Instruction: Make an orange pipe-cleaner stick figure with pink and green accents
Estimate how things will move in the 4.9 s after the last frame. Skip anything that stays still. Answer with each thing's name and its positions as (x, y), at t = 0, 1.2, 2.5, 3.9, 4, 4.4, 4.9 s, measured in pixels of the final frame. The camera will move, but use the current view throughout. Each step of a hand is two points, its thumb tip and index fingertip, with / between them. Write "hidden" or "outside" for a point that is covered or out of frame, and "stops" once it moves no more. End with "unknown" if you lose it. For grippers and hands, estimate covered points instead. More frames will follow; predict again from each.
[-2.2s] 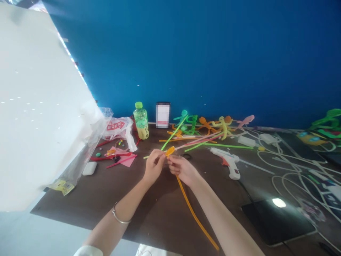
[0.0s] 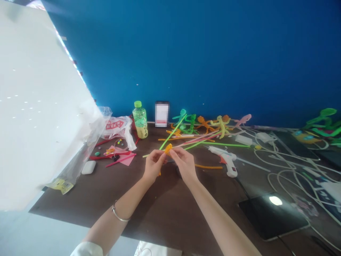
orange pipe-cleaner figure: (167, 150) (171, 154) (173, 156) (163, 152) (163, 152) (169, 155) (168, 154)
left hand: (166, 154)/(165, 154) (168, 157)/(167, 157) (171, 159)/(168, 160) (162, 152)/(162, 156) (162, 153)/(162, 156) (166, 158)/(164, 160) (165, 157)/(166, 159)
right hand: (171, 151)/(170, 152) (176, 149)/(175, 155) (175, 150)/(175, 157) (167, 157)/(167, 156) (168, 157)/(167, 156) (174, 155)/(171, 157) (172, 154)/(172, 157)

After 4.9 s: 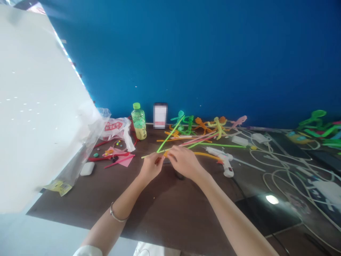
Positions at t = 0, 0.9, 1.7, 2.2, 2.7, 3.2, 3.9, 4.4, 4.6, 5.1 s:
orange pipe-cleaner figure: (166, 154) (164, 154) (168, 156) (165, 152) (167, 158) (168, 157) (164, 152) (171, 162) (172, 162) (165, 153)
right hand: (170, 155)/(169, 158) (172, 157)/(170, 158) (173, 156)/(173, 159) (171, 160)/(165, 158) (174, 157)/(169, 159) (172, 154)/(172, 157) (169, 158)/(167, 160) (175, 155)/(172, 158) (175, 155)/(176, 159) (171, 158)/(169, 159)

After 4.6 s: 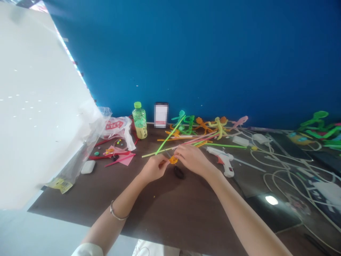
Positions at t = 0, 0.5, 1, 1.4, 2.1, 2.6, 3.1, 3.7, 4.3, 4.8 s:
orange pipe-cleaner figure: (173, 161) (166, 152) (165, 153) (164, 154) (170, 157) (165, 152) (167, 152) (167, 153) (166, 155) (167, 157)
left hand: (167, 162)/(168, 164) (160, 155)/(162, 156) (162, 153)/(161, 156) (162, 156)/(161, 156) (165, 160)/(167, 160) (161, 153)/(160, 154) (166, 155)/(167, 153) (164, 153)/(165, 164) (163, 152)/(165, 165) (167, 158)/(160, 165)
right hand: (176, 154)/(177, 158) (172, 157)/(170, 158) (170, 158)/(169, 160) (170, 156)/(168, 159) (177, 155)/(176, 157) (170, 158)/(167, 156) (172, 156)/(169, 156) (174, 158)/(170, 158) (176, 158)/(175, 156) (174, 158)/(170, 155)

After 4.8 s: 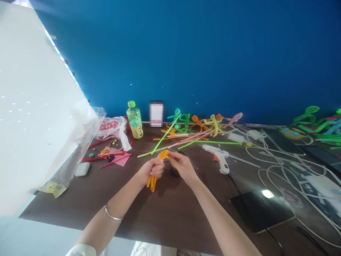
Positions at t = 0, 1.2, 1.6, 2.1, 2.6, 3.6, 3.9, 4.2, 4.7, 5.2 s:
orange pipe-cleaner figure: (163, 156) (165, 155) (165, 156) (161, 165) (167, 158) (167, 159) (165, 164) (163, 169) stops
left hand: (162, 157)/(155, 165) (165, 159)/(165, 159) (164, 157)/(164, 164) (164, 159)/(167, 166) (168, 163)/(166, 157) (165, 157)/(165, 168) (166, 158)/(169, 167) (165, 156)/(167, 160) (167, 159)/(169, 158) (164, 158)/(166, 156)
right hand: (169, 157)/(166, 154) (170, 157)/(169, 157) (170, 157)/(169, 156) (170, 158)/(169, 158) (172, 157)/(172, 160) (171, 158)/(171, 157) (171, 158)/(173, 159) (171, 158)/(172, 159) (169, 159)/(169, 161) (170, 157)/(169, 158)

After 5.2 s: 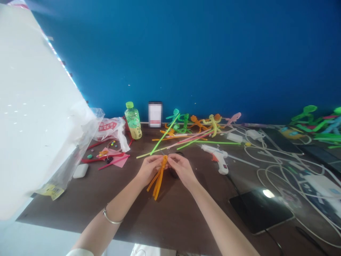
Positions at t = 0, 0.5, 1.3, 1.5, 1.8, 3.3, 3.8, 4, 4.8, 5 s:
orange pipe-cleaner figure: (161, 172) (160, 172) (158, 172) (157, 172) (150, 164) (148, 164) (155, 167) (156, 168) (158, 170) (160, 169)
long orange pipe cleaner: (172, 138) (172, 138) (172, 138) (172, 138) (172, 138) (218, 162) (197, 186) (197, 189) (189, 187) (196, 192)
left hand: (163, 159)/(164, 157) (163, 159)/(165, 159) (164, 159)/(165, 159) (164, 160)/(165, 159) (152, 150)/(154, 150) (148, 148)/(151, 148) (154, 152)/(155, 151) (155, 153)/(155, 151) (155, 153)/(159, 156) (156, 153)/(158, 155)
right hand: (169, 158)/(167, 158) (167, 160)/(169, 160) (167, 160)/(170, 159) (166, 161)/(170, 160) (166, 154)/(166, 155) (156, 148)/(155, 150) (155, 159)/(156, 161) (157, 158)/(157, 161) stops

